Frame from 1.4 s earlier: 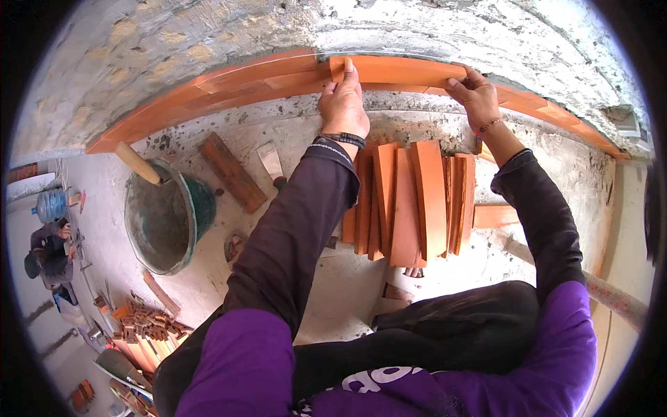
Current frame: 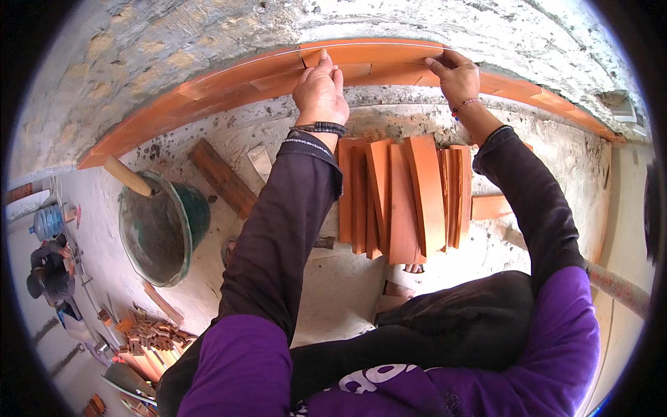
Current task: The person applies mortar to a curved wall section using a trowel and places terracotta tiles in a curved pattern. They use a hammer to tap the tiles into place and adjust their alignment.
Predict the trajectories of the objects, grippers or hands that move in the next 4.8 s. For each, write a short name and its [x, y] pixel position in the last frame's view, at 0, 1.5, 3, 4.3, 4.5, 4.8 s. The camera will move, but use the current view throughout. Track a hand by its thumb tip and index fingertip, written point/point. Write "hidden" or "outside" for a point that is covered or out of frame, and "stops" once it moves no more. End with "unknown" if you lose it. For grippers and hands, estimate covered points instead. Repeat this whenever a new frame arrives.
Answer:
terracotta tile with a pale stained end: [370, 53] [370, 51] [428, 75] [379, 57] stops
left hand: [322, 53]/[323, 55] [320, 54]/[326, 59] [418, 84]/[408, 71] [326, 43]/[335, 65] stops
right hand: [425, 59]/[433, 57] [430, 60]/[433, 58] [453, 78]/[456, 53] [426, 70]/[440, 57] [428, 68]/[441, 56] [427, 64]/[442, 54]

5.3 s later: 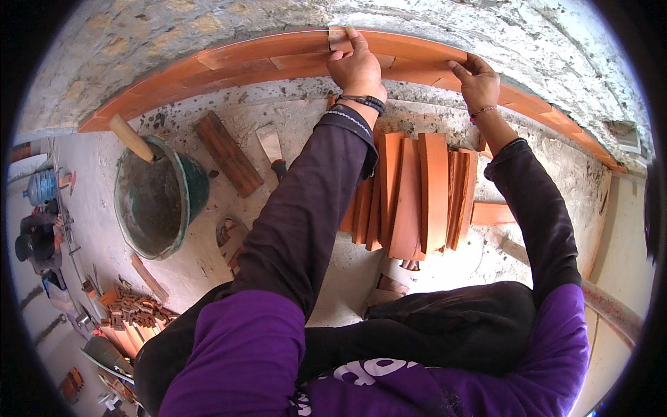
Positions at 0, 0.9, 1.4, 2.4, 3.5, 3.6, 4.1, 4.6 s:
terracotta tile with a pale stained end: [401, 47] [398, 47] [399, 47] [380, 101] [353, 200] [354, 207] [356, 202] [356, 202]
plain orange terracotta tile: [434, 192] [434, 192] [434, 192] [434, 192] [478, 163] [475, 152] [413, 68] [407, 56]
left hand: [352, 29]/[352, 49] [349, 30]/[340, 51] [344, 32]/[347, 44] [321, 62]/[336, 71] [368, 160]/[332, 157] [369, 165]/[333, 161] [373, 66]/[370, 69] [357, 37]/[360, 47]
right hand: [450, 62]/[462, 56] [444, 63]/[455, 60] [444, 62]/[453, 63] [443, 136]/[441, 113] [512, 130]/[497, 99] [519, 118]/[502, 90] [470, 63]/[459, 64] [455, 61]/[452, 64]

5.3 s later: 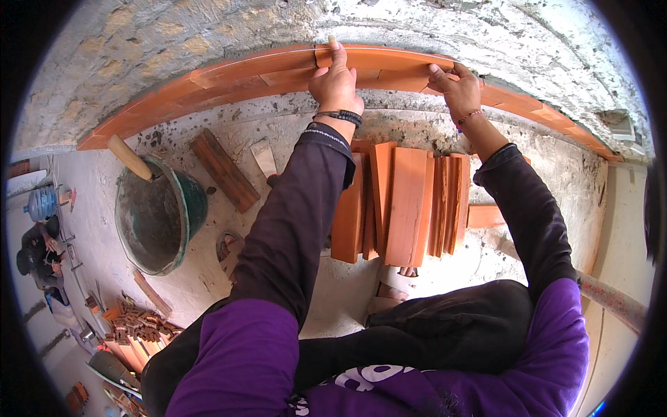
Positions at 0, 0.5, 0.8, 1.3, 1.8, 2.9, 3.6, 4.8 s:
left hand: [334, 40]/[341, 59] [335, 37]/[340, 54] [336, 39]/[341, 60] [328, 41]/[339, 64] [331, 41]/[334, 61] [335, 47]/[324, 67] [337, 46]/[324, 66] [322, 65]/[327, 36]

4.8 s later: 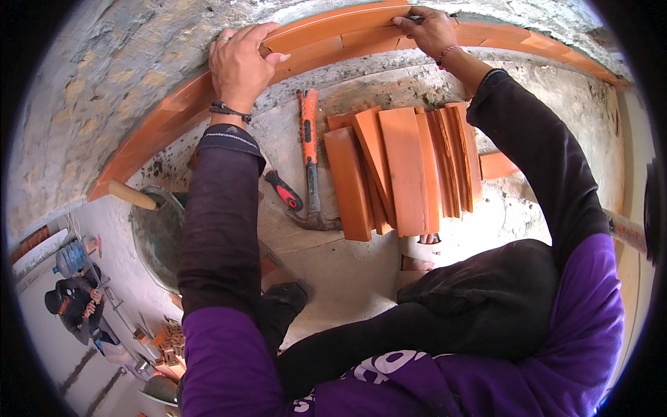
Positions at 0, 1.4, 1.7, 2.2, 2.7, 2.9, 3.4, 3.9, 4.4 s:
left hand: [282, 53]/[275, 24] [282, 38]/[275, 27] [282, 38]/[275, 28] [283, 44]/[277, 25] stops

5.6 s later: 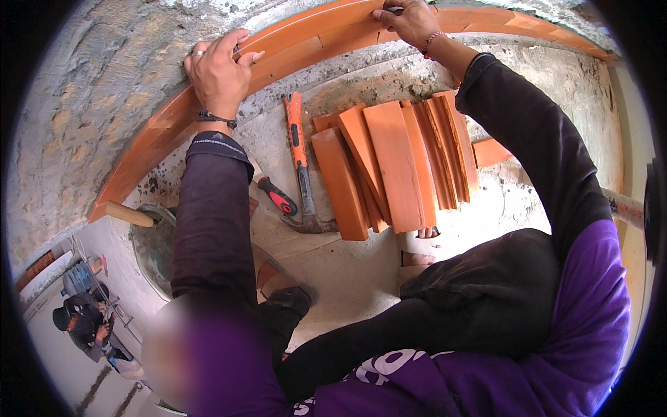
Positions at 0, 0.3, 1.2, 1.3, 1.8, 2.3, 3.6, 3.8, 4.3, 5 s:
plain orange terracotta tile: [310, 24] [309, 24] [312, 24] [310, 25] [309, 24] [309, 26] [327, 45] [323, 42] [322, 29] [319, 25]
left hand: [255, 52]/[246, 33] [255, 53]/[246, 33] [219, 89]/[245, 66] [215, 85]/[244, 65] [206, 82]/[245, 65] [315, 51]/[289, 42] [284, 38]/[297, 40] [275, 35]/[292, 41] [273, 20]/[291, 35] [272, 16]/[286, 40]
right hand: [377, 12]/[383, 7] [376, 13]/[382, 7] [377, 11]/[386, 7] [377, 12]/[385, 7] [374, 14]/[382, 10] [374, 20]/[383, 17] [383, 43]/[380, 28] [380, 38]/[379, 20] [379, 26]/[389, 13] [376, 13]/[391, 2]

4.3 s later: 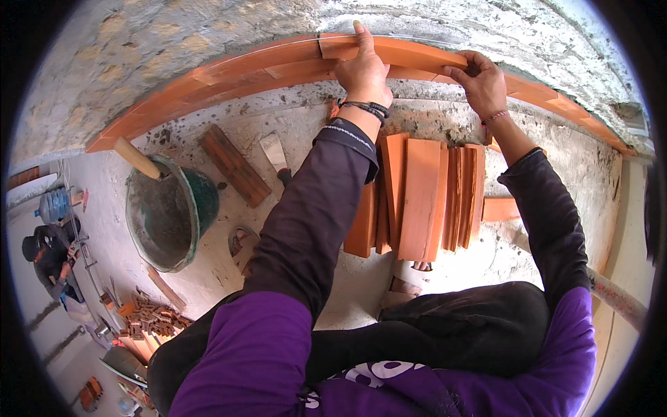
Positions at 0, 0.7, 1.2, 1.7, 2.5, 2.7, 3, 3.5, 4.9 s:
plain orange terracotta tile: [396, 51] [393, 46] [390, 45] [388, 42] [385, 42] stops
left hand: [360, 25]/[363, 44] [359, 20]/[356, 46] [351, 19]/[366, 49] [353, 19]/[364, 53] [333, 41]/[343, 47] [334, 42]/[341, 49] [334, 42]/[342, 51] [337, 56]/[343, 64] [299, 269]/[293, 246]
right hand: [444, 69]/[456, 59] [446, 55]/[460, 49] [443, 54]/[454, 49] [441, 53]/[450, 52] [439, 54]/[449, 50] [440, 54]/[450, 49] [444, 57]/[449, 50] [455, 69]/[459, 63] [390, 42]/[386, 24]

